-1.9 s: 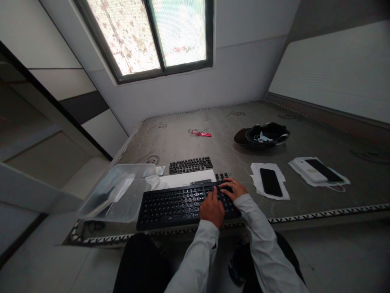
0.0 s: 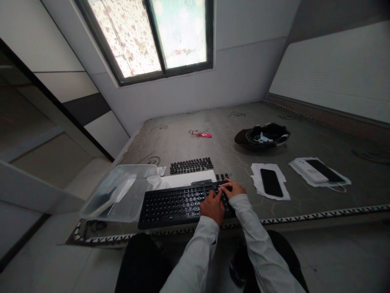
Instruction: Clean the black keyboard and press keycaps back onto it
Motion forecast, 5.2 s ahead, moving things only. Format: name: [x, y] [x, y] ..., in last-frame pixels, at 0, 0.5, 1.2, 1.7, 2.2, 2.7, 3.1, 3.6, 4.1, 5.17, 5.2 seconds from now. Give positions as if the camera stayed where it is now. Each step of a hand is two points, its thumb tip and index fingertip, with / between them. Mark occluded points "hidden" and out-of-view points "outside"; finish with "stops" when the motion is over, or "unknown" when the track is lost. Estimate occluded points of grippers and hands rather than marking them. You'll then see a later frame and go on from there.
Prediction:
small black keycap: hidden hidden hidden hidden [234, 177] [228, 173] [229, 171] [223, 173] [217, 187] stops
left hand: [220, 201]/[222, 190] [219, 202]/[219, 187] [218, 202]/[215, 186] stops
right hand: [222, 187]/[222, 187] [223, 187]/[222, 186] [236, 180]/[239, 179] [233, 185]/[235, 185] [235, 177]/[236, 178] [228, 173]/[228, 172] [229, 170]/[230, 170] [225, 172]/[224, 171] [219, 187]/[218, 186] stops

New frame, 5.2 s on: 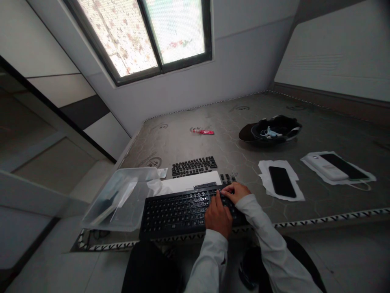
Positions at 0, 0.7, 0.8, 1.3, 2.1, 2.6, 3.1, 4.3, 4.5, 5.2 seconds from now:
right hand: [223, 191]/[223, 192] [222, 192]/[222, 192] [222, 192]/[222, 192] [222, 191]/[222, 193] [222, 191]/[222, 193] [226, 187]/[226, 188] [246, 182]/[247, 183] [242, 179]/[241, 179] [238, 177]/[238, 176] [235, 174]/[236, 174]

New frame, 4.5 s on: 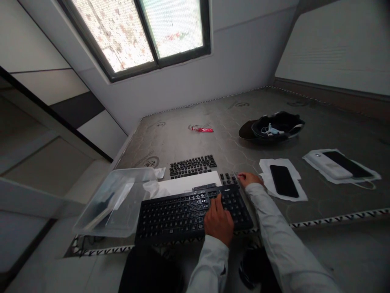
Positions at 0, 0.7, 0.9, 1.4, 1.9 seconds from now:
small black keycap: [236, 176] [234, 173] [238, 168] [227, 192] [222, 200]
right hand: [239, 177]/[239, 176] [235, 173]/[237, 174] [239, 168]/[239, 168] [230, 194]/[229, 193] [225, 201]/[224, 200]

